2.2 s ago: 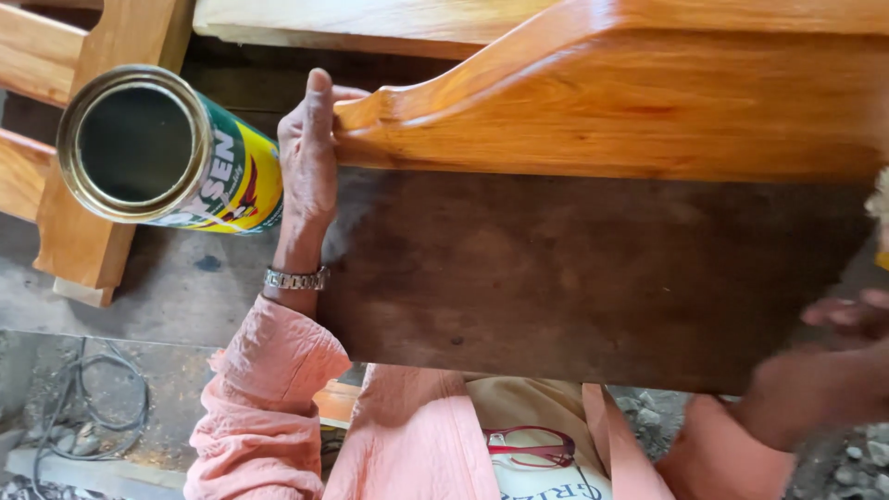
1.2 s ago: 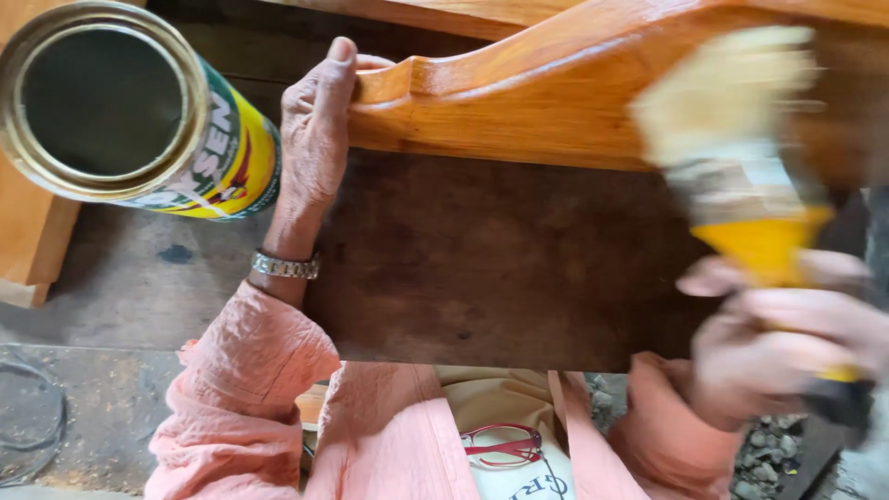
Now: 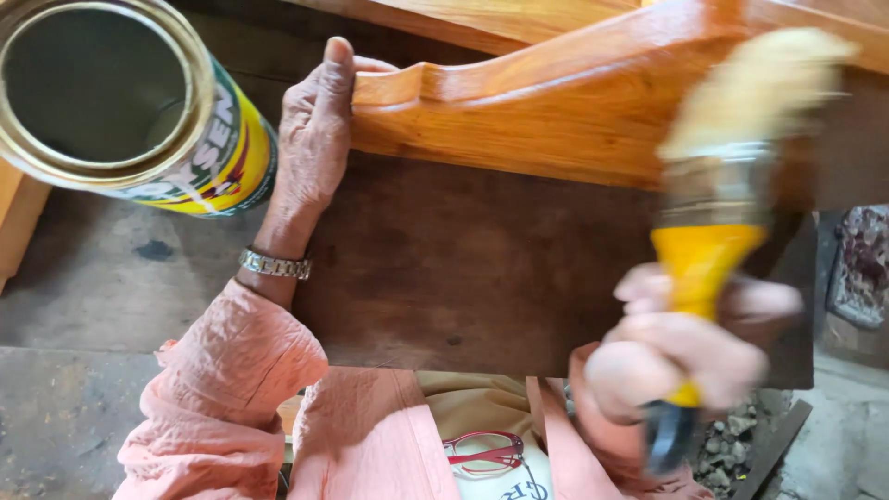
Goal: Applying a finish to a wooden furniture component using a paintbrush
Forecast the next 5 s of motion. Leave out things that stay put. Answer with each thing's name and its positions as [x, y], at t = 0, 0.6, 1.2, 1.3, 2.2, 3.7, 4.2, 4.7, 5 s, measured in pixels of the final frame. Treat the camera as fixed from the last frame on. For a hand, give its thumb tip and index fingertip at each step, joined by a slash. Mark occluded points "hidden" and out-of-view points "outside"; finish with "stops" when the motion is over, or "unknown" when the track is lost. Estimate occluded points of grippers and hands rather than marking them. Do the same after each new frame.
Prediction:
yellow-handled paintbrush: [708, 243] [621, 234] [833, 279] [804, 271] [359, 245] [740, 261] [442, 241] [490, 231] [665, 260]
left hand: [339, 49]/[393, 78] [329, 49]/[395, 87] [328, 49]/[377, 81] [329, 49]/[378, 81] [279, 30]/[413, 78] [335, 52]/[398, 86] [289, 42]/[407, 99] [343, 51]/[406, 85] [350, 58]/[395, 80]
right hand: [581, 350]/[611, 366] [666, 306]/[647, 278] [846, 310]/[839, 304] [801, 295]/[807, 297] [343, 295]/[351, 291] [730, 281]/[719, 281] [427, 288]/[425, 291] [490, 279]/[485, 268] [669, 293]/[662, 283]

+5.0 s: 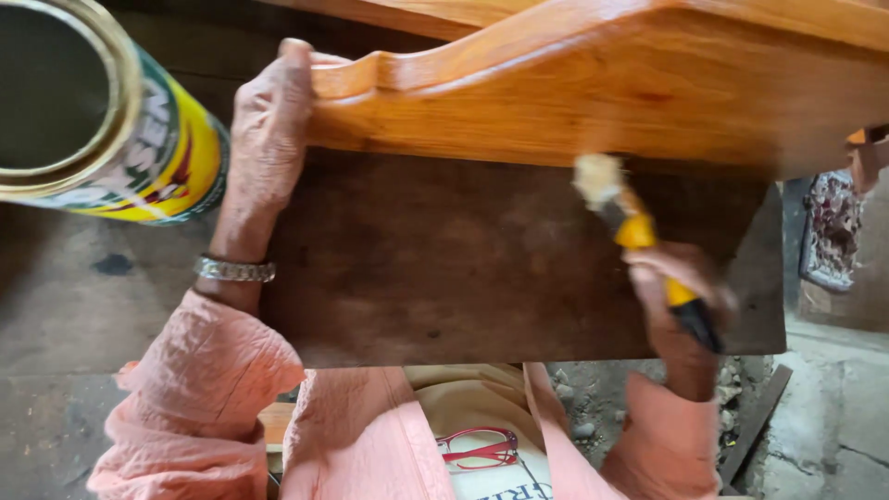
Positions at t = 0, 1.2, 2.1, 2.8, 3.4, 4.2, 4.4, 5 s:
yellow-handled paintbrush: [636, 236] [485, 239] [703, 237] [836, 224] [519, 229] [624, 218] [775, 236] [865, 232]
left hand: [299, 49]/[350, 71] [259, 34]/[364, 78] [284, 44]/[331, 75] [282, 39]/[334, 72] [256, 19]/[366, 73] [287, 43]/[334, 73] [284, 44]/[324, 72] [280, 41]/[326, 74]
right hand: [642, 268]/[635, 260] [458, 281]/[468, 286] [720, 282]/[682, 263] [843, 247]/[808, 268] [472, 270]/[483, 271] [627, 261]/[627, 249] [808, 282]/[788, 281] [881, 257]/[860, 258]

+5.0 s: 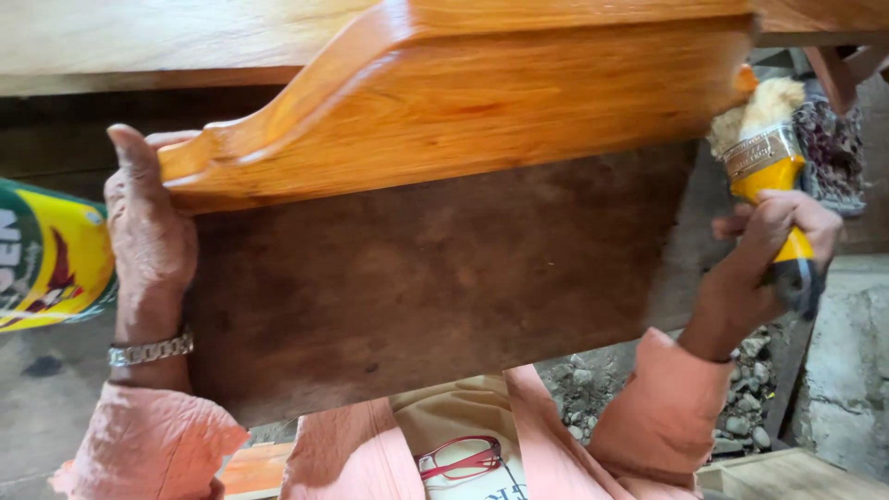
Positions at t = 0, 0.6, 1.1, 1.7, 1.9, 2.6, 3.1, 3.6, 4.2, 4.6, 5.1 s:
yellow-handled paintbrush: [768, 182] [418, 256] [424, 236] [787, 186] [776, 190] [430, 247] [604, 210] [794, 185] [728, 184] [445, 243] [463, 228]
left hand: [113, 134]/[199, 142] [102, 131]/[219, 140] [133, 136]/[213, 145] [123, 139]/[199, 145] [117, 139]/[203, 147] [125, 132]/[219, 140] [120, 137]/[208, 144] [109, 137]/[189, 144] [109, 131]/[216, 140] [131, 129]/[232, 140] [125, 132]/[215, 143]
right hand: [786, 206]/[771, 209] [399, 308]/[397, 307] [432, 299]/[430, 286] [819, 213]/[809, 210] [804, 205]/[791, 204] [443, 292]/[424, 290] [639, 243]/[621, 253] [847, 209]/[826, 199] [726, 210]/[705, 209] [398, 280]/[428, 295] [480, 269]/[470, 255]

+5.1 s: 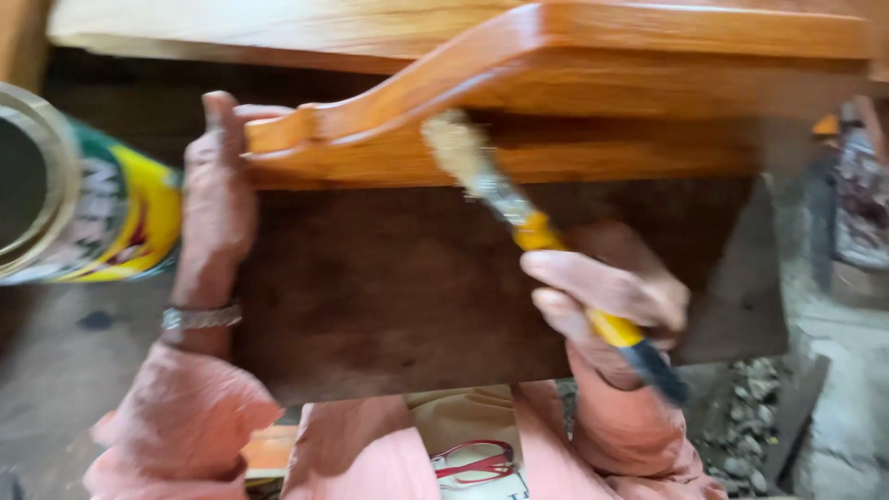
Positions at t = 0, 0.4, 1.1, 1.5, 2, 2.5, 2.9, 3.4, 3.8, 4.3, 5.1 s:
yellow-handled paintbrush: [536, 236] [848, 233] [691, 235] [507, 253] [303, 271] [550, 246] [793, 240] [785, 231] [551, 252] [331, 279] [604, 236]
left hand: [218, 102]/[289, 122] [209, 98]/[277, 119] [194, 103]/[298, 124] [214, 103]/[305, 122] [148, 106]/[304, 127] [220, 105]/[291, 123] [214, 109]/[271, 124] [207, 101]/[282, 120] [163, 99]/[302, 115] [128, 103]/[297, 101] [232, 105]/[293, 120]
right hand: [548, 279]/[540, 264] outside/[872, 250] [655, 254]/[655, 264] [447, 278]/[457, 278] [285, 335]/[286, 321] [550, 285]/[543, 272] [791, 258]/[803, 256] [777, 246]/[769, 248] [524, 272]/[533, 276] [317, 326]/[335, 321] [616, 270]/[610, 251]

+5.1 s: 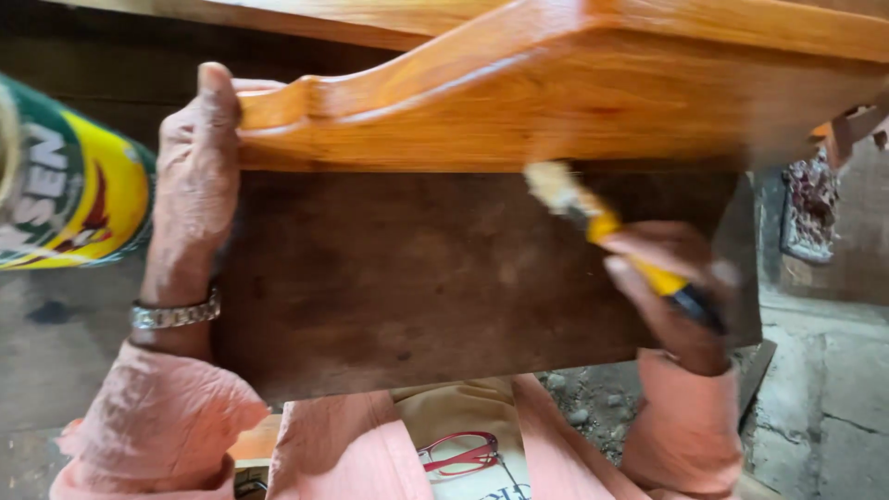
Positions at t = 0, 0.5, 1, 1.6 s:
yellow-handled paintbrush: [606, 232] [811, 234] [741, 235] [490, 250]
left hand: [215, 74]/[281, 96] [211, 76]/[273, 97] [211, 73]/[275, 97] [138, 61]/[300, 92]
right hand: [617, 266]/[612, 247] [804, 246]/[808, 235] [730, 255]/[736, 248] [480, 267]/[476, 257]

